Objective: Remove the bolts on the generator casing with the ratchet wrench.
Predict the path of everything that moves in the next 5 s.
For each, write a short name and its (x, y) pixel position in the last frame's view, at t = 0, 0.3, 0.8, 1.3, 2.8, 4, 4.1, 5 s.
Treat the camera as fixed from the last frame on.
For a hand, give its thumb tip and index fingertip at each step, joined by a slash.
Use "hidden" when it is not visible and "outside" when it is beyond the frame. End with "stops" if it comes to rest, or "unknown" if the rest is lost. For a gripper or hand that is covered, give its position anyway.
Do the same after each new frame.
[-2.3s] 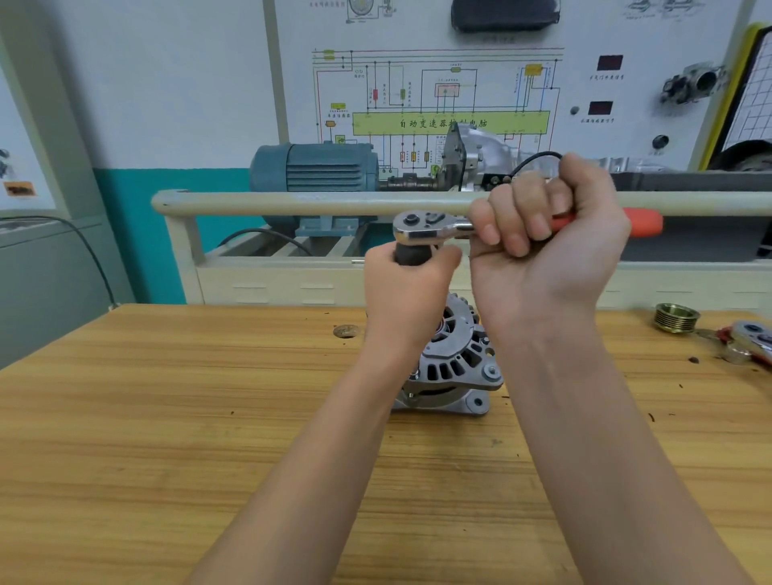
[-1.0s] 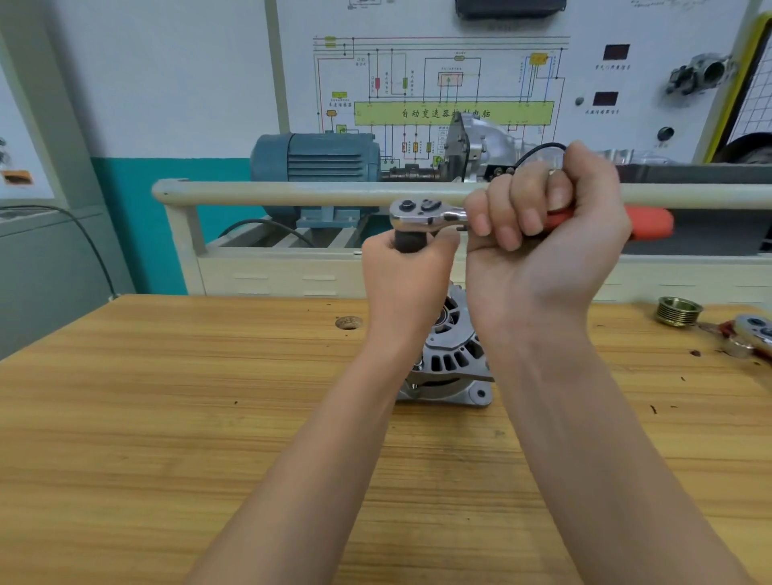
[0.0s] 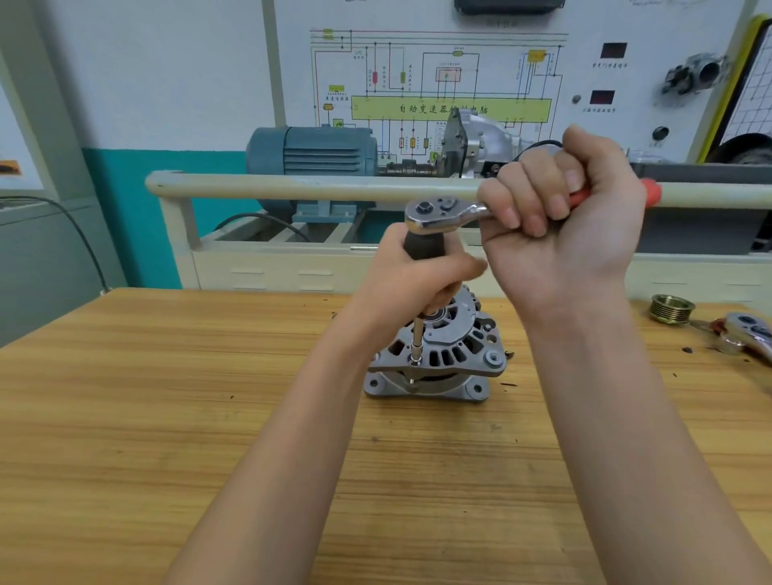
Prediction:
left hand: (477, 268)/(448, 282) (465, 249)/(440, 262) (483, 270)/(447, 285) (479, 264)/(454, 279) (489, 276)/(453, 295) (477, 269)/(445, 285) (484, 282)/(447, 299) (473, 252)/(448, 269)
right hand: (552, 133)/(584, 193) (561, 146)/(582, 202) (542, 137)/(578, 193) (551, 141)/(587, 194) (553, 131)/(587, 193) (549, 129)/(575, 191) (547, 128)/(578, 191) (566, 139)/(590, 198)

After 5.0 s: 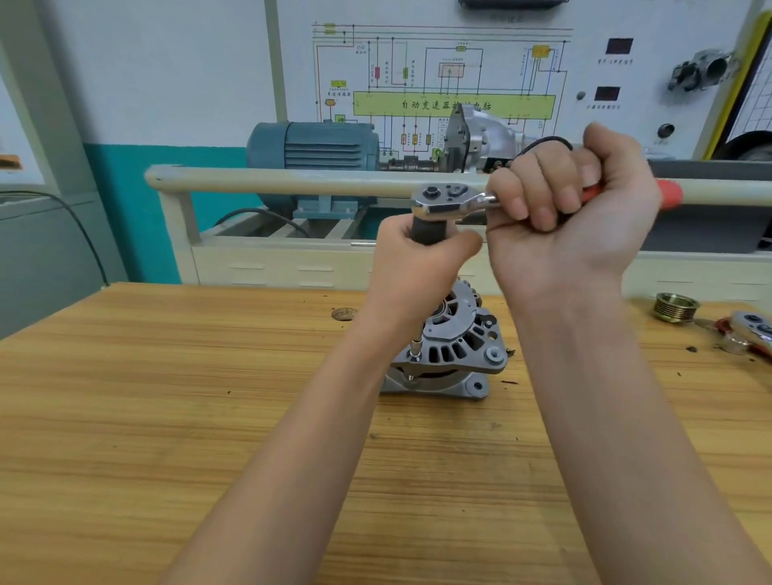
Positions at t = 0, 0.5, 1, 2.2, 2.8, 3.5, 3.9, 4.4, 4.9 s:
left hand: (473, 246)/(448, 262) (490, 281)/(451, 296) (470, 255)/(441, 267) (454, 237)/(434, 251) (457, 241)/(441, 252) (454, 244)/(437, 256) (486, 272)/(449, 288) (462, 247)/(438, 264) (451, 239)/(439, 253)
right hand: (571, 127)/(596, 187) (547, 124)/(582, 184) (559, 124)/(582, 185) (572, 134)/(585, 192) (575, 138)/(588, 195) (576, 136)/(589, 197) (560, 123)/(590, 186) (565, 122)/(585, 193) (575, 137)/(585, 202)

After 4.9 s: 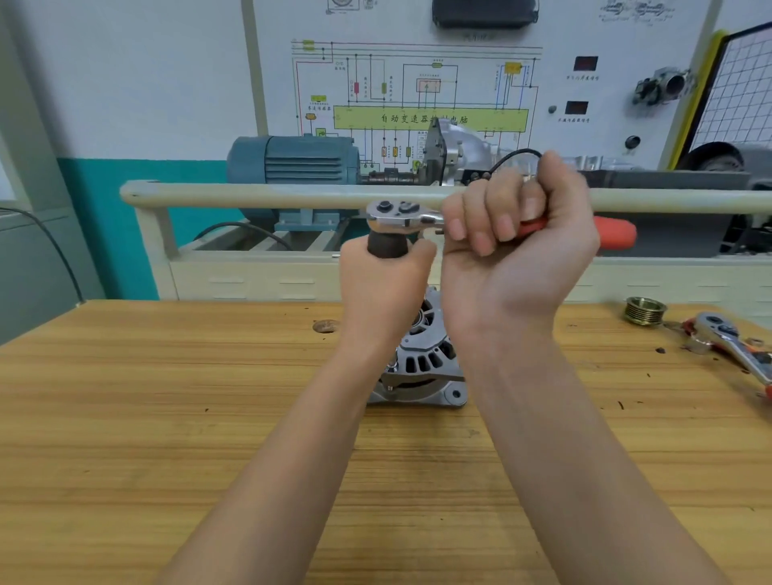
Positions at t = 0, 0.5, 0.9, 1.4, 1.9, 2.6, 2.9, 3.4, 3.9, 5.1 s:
red-handled ratchet wrench with black socket extension: (426, 218) (434, 225) (413, 216) (435, 221) (431, 224) (442, 224) (429, 221) (431, 216) (443, 219) (442, 223)
left hand: (421, 253)/(408, 267) (453, 282)/(417, 300) (423, 251)/(399, 267) (433, 259)/(409, 270) (452, 282)/(413, 295) (455, 279)/(418, 291) (437, 268)/(408, 279) (427, 264)/(409, 276) (438, 266)/(416, 277) (452, 271)/(420, 288)
right hand: (526, 158)/(535, 219) (513, 147)/(540, 207) (512, 148)/(521, 213) (532, 158)/(543, 216) (511, 146)/(538, 205) (525, 151)/(550, 207) (525, 151)/(541, 214) (531, 160)/(543, 220) (538, 161)/(555, 217) (528, 155)/(558, 211)

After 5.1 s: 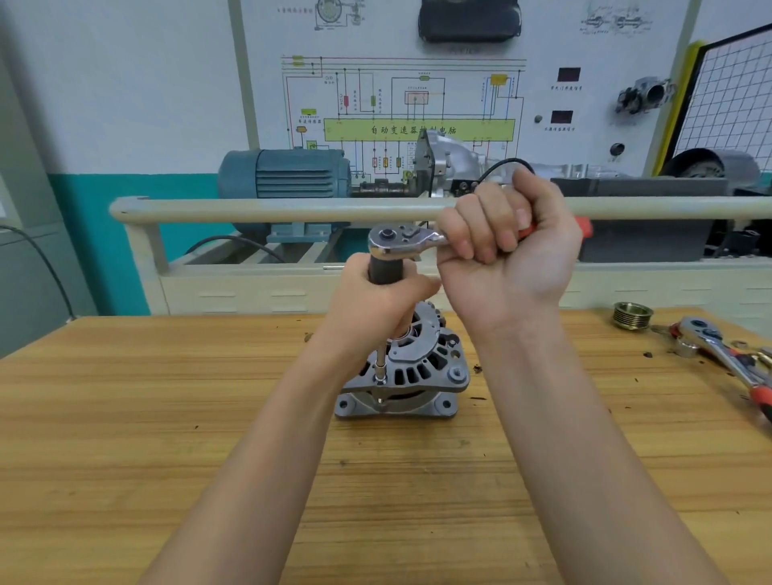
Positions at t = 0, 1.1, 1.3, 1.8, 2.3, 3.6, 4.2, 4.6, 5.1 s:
red-handled ratchet wrench with black socket extension: (422, 240) (417, 243) (414, 239) (417, 247) (401, 237) (416, 232) (440, 235) (446, 233) (447, 231)
left hand: (435, 285)/(402, 303) (436, 298)/(399, 316) (429, 287)/(396, 304) (445, 308)/(399, 320) (422, 283)/(389, 299) (413, 270)/(395, 291) (440, 247)/(405, 286) stops
right hand: (503, 173)/(531, 228) (498, 164)/(520, 228) (500, 168)/(522, 228) (494, 170)/(517, 229) (490, 168)/(509, 235) (498, 163)/(520, 222) (371, 367)/(369, 360) (378, 355)/(367, 355) (365, 381)/(364, 363)

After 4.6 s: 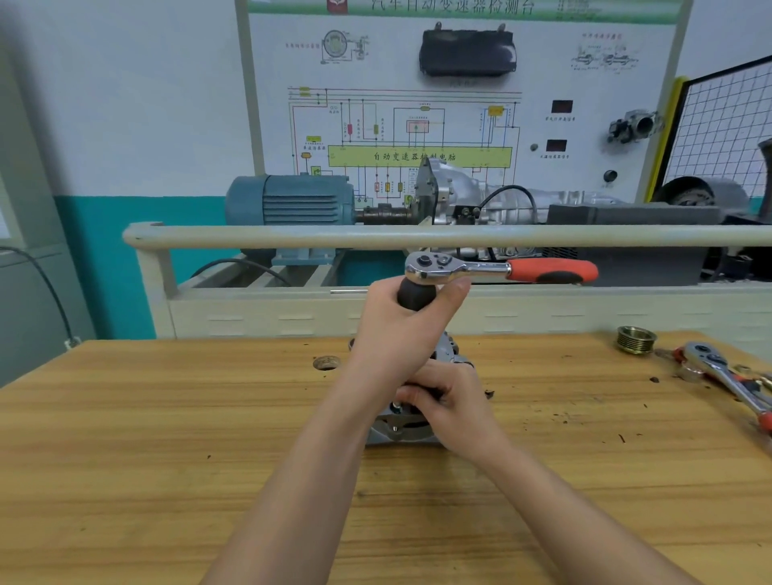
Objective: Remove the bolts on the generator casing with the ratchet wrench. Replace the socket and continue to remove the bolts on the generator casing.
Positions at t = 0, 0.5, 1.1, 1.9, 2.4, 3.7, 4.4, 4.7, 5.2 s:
red-handled ratchet wrench with black socket extension: (467, 268) (468, 266) (469, 286) (474, 299) (476, 296) (353, 283) (390, 322) (361, 298) (168, 273)
long silver bolt: (396, 417) (396, 417) (398, 419) (398, 420) (396, 423) (391, 422) (395, 418) (396, 406) (422, 382)
left hand: (461, 276)/(431, 315) (462, 276)/(431, 317) (465, 309)/(433, 341) (444, 360)/(454, 359) (443, 364)/(447, 339) (448, 356)/(410, 329) (475, 311)/(429, 346) (462, 270)/(415, 323) (291, 226)/(283, 298)
right hand: (395, 383)/(384, 384) (382, 410)/(381, 392) (382, 402)/(386, 408) (389, 396)/(377, 398) (386, 400)/(386, 401) (378, 408)/(373, 401) (394, 389)/(379, 396) (391, 377)/(377, 381) (399, 375)/(387, 373)

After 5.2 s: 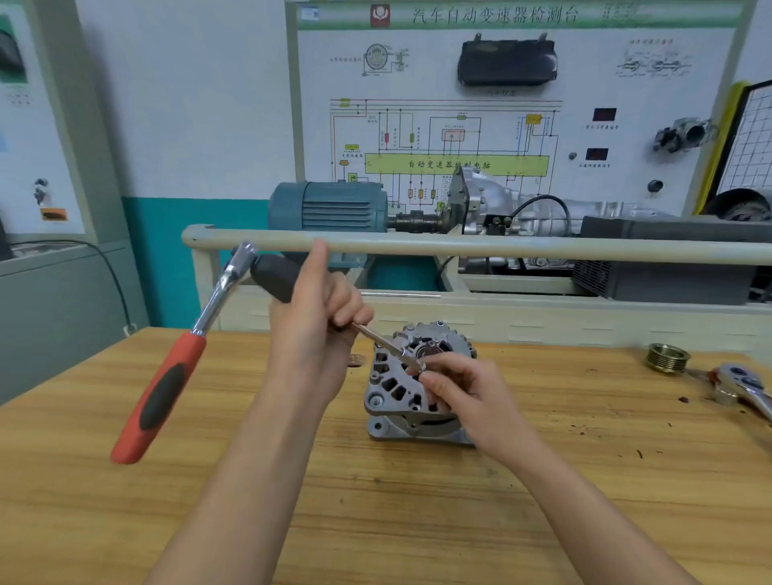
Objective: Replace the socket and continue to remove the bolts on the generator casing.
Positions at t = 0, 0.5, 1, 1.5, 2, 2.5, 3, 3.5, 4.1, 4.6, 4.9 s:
red-handled ratchet wrench with black socket extension: (232, 275) (226, 393) (223, 441) (215, 428) (190, 431) (199, 431) (207, 426) (258, 283) (344, 271) (339, 280) (333, 281)
long silver bolt: (437, 380) (454, 481) (456, 511) (429, 508) (445, 493) (533, 481) (527, 462) stops
left hand: (330, 239)/(321, 299) (312, 342)/(294, 386) (360, 392)/(341, 437) (343, 377)/(320, 434) (319, 371)/(297, 424) (336, 386)/(308, 431) (343, 392)/(312, 432) (386, 313)/(367, 344) (420, 308)/(410, 338) (404, 327)/(406, 332) (386, 327)/(387, 306)
right hand: (418, 373)/(407, 370) (422, 435)/(414, 431) (429, 446)/(419, 442) (410, 458)/(402, 453) (424, 453)/(414, 438) (521, 457)/(518, 449) (545, 424)/(527, 413) (439, 335)/(435, 315) (447, 298)/(425, 303) (374, 310)/(363, 280) (373, 299)/(358, 269)

